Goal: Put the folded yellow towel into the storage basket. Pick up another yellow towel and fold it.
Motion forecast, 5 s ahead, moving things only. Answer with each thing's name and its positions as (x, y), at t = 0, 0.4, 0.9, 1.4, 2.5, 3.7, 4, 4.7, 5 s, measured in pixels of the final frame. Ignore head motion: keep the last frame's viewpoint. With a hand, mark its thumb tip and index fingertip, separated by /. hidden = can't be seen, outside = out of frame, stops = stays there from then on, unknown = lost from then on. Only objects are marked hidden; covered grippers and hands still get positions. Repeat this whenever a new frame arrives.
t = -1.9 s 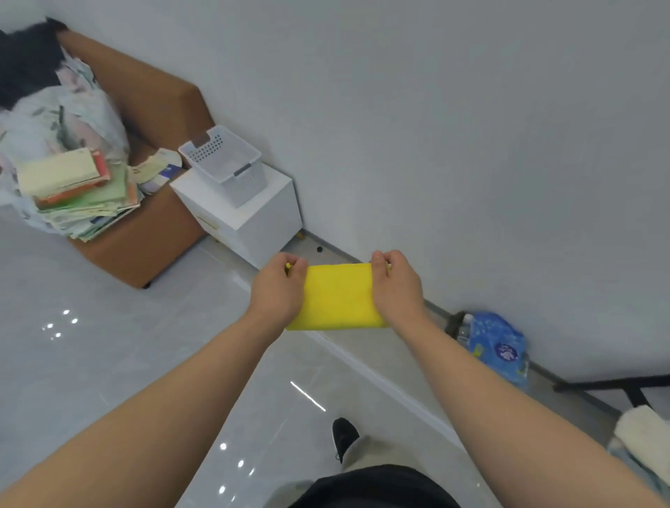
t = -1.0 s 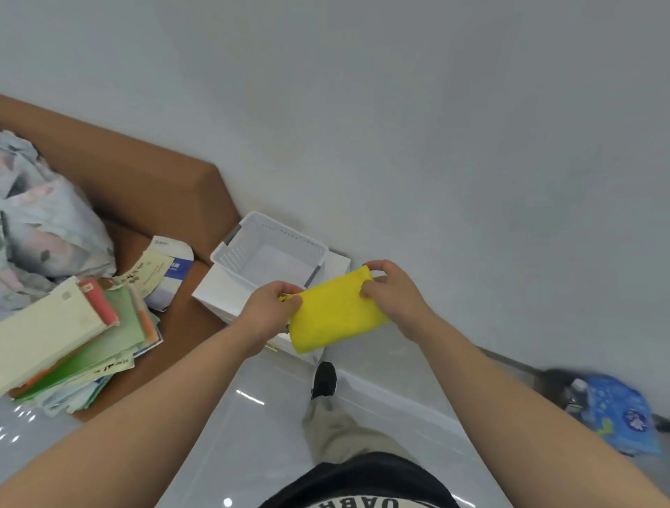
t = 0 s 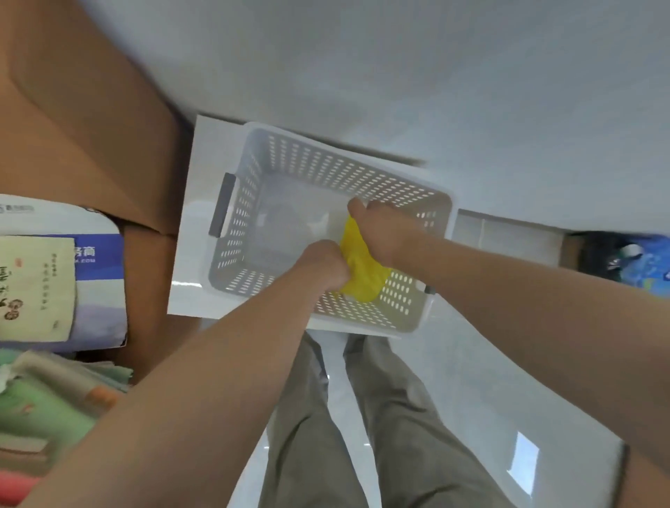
yellow towel: (362, 262) (362, 256) (353, 250) (407, 284) hidden hidden hidden hidden hidden
left hand: (339, 272)/(337, 273) (337, 266)/(333, 264) (334, 271)/(330, 267) (357, 268)/(350, 282) outside outside outside outside outside
right hand: (379, 232)/(360, 207) (385, 216)/(369, 196) (376, 253)/(369, 242) (445, 256)/(451, 285) outside outside outside outside outside

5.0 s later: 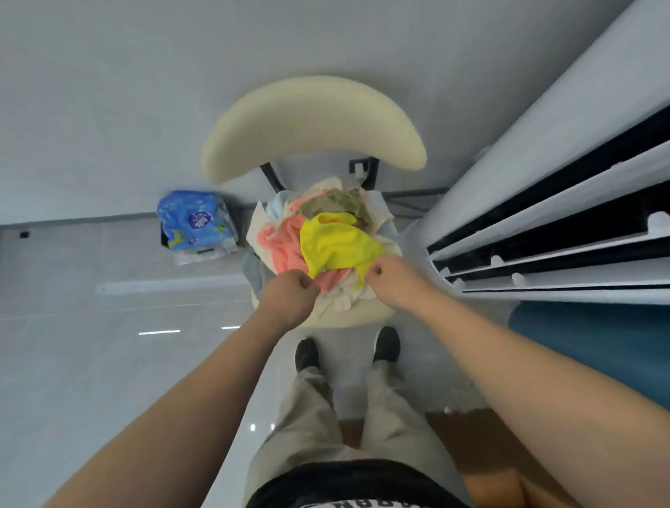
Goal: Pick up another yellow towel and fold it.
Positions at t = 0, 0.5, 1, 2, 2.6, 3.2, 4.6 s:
yellow towel: (337, 243) (335, 241) (356, 263) (389, 350) (352, 311) (327, 317) (356, 378)
left hand: (314, 287)/(312, 295) (330, 284)/(323, 277) (351, 301)/(358, 276) (352, 373)/(348, 360) (247, 334)/(256, 330) (211, 339)/(217, 330) (360, 404)/(352, 388)
right hand: (372, 271)/(381, 285) (362, 269)/(358, 266) (367, 289)/(368, 270) (403, 371)/(413, 363) (410, 326)/(422, 323) (429, 296)/(439, 309) (354, 395)/(364, 388)

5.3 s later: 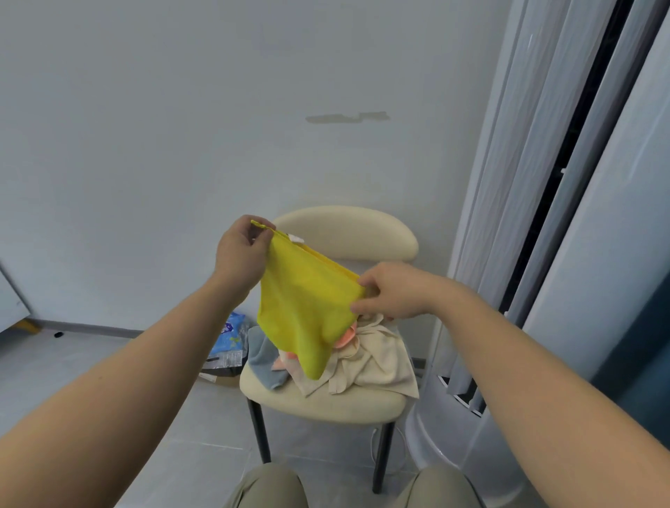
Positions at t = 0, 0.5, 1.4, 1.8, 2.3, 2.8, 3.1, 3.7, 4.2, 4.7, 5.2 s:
yellow towel: (307, 301) (326, 313) (312, 303) (297, 345) (358, 337) (400, 373) (396, 363) (387, 365) (384, 370) (380, 364) (363, 344)
left hand: (265, 232)/(274, 228) (262, 238)/(270, 230) (280, 225)/(280, 230) (328, 250)/(326, 252) (333, 323)/(327, 332) (339, 373)/(349, 350) (317, 363)/(327, 352) (310, 337)/(308, 328) (304, 343)/(309, 342) (298, 341)/(303, 330) (273, 307)/(275, 307)
right hand: (351, 305)/(373, 305) (352, 235)/(359, 245) (383, 259)/(385, 261) (333, 270)/(329, 265) (373, 268)/(373, 269) (451, 281)/(447, 287) (479, 296)/(474, 300) (483, 308)/(480, 314) (477, 309)/(473, 314) (472, 310)/(468, 312) (450, 308)/(445, 311)

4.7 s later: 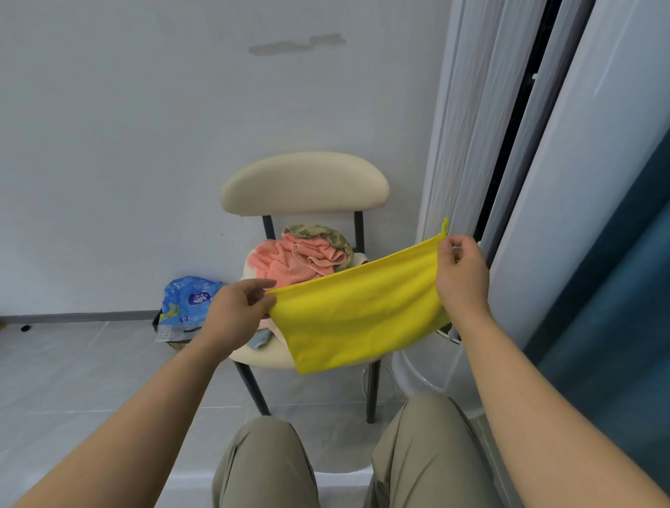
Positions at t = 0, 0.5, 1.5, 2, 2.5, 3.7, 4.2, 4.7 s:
yellow towel: (358, 308) (338, 291) (332, 308) (325, 329) (324, 334) (309, 319) (311, 309) (315, 330)
left hand: (271, 297)/(275, 285) (238, 266)/(241, 266) (299, 281)/(297, 278) (315, 285)/(317, 294) (318, 281)/(306, 297) (265, 266)/(265, 281) (263, 277)/(266, 277) (313, 289)/(304, 288)
right hand: (447, 241)/(443, 244) (424, 242)/(419, 246) (363, 267)/(366, 273) (324, 287)/(324, 288) (338, 308)/(313, 289) (316, 276)/(348, 288) (315, 269)/(321, 264) (308, 277)/(310, 274)

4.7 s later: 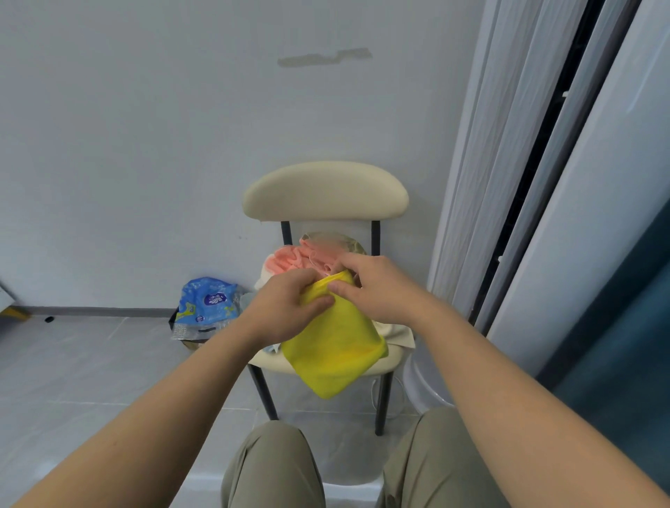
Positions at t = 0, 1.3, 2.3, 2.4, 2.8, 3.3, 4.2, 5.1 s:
yellow towel: (333, 337) (316, 326) (317, 316) (319, 315) (324, 311) (332, 311) (345, 301) (330, 310)
left hand: (332, 296)/(324, 294) (321, 270)/(327, 259) (289, 262)/(288, 253) (289, 261)/(288, 253) (297, 260)/(295, 249) (319, 254)/(318, 241) (344, 239)/(339, 223) (288, 283)/(294, 264)
right hand: (328, 284)/(331, 282) (350, 312)/(347, 337) (363, 300)/(350, 306) (367, 303)/(360, 301) (372, 310)/(371, 297) (377, 305)/(357, 317) (364, 309)/(339, 325) (387, 282)/(378, 294)

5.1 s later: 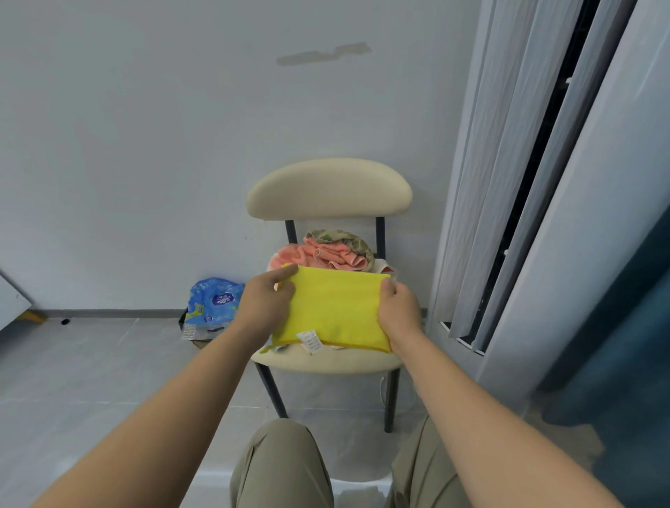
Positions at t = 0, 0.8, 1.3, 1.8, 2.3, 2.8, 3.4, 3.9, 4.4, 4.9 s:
yellow towel: (333, 308) (339, 313) (337, 330) (337, 322) (327, 320) (319, 334) (311, 342) (303, 353) (298, 366) (305, 365)
left hand: (290, 282)/(296, 262) (303, 294)/(297, 309) (300, 305)/(292, 312) (335, 335)/(314, 300) (331, 287)/(334, 296) (311, 309)/(314, 268) (319, 291)/(325, 305) (313, 294)/(295, 317) (317, 303)/(303, 323) (304, 287)/(316, 309)
right hand: (390, 279)/(382, 291) (383, 265)/(381, 271) (366, 303)/(371, 309) (355, 315)/(365, 283) (332, 337)/(318, 312) (340, 308)/(337, 285) (325, 328)/(340, 326) (325, 337)/(336, 344) (321, 334)/(322, 330) (327, 337)/(334, 342)

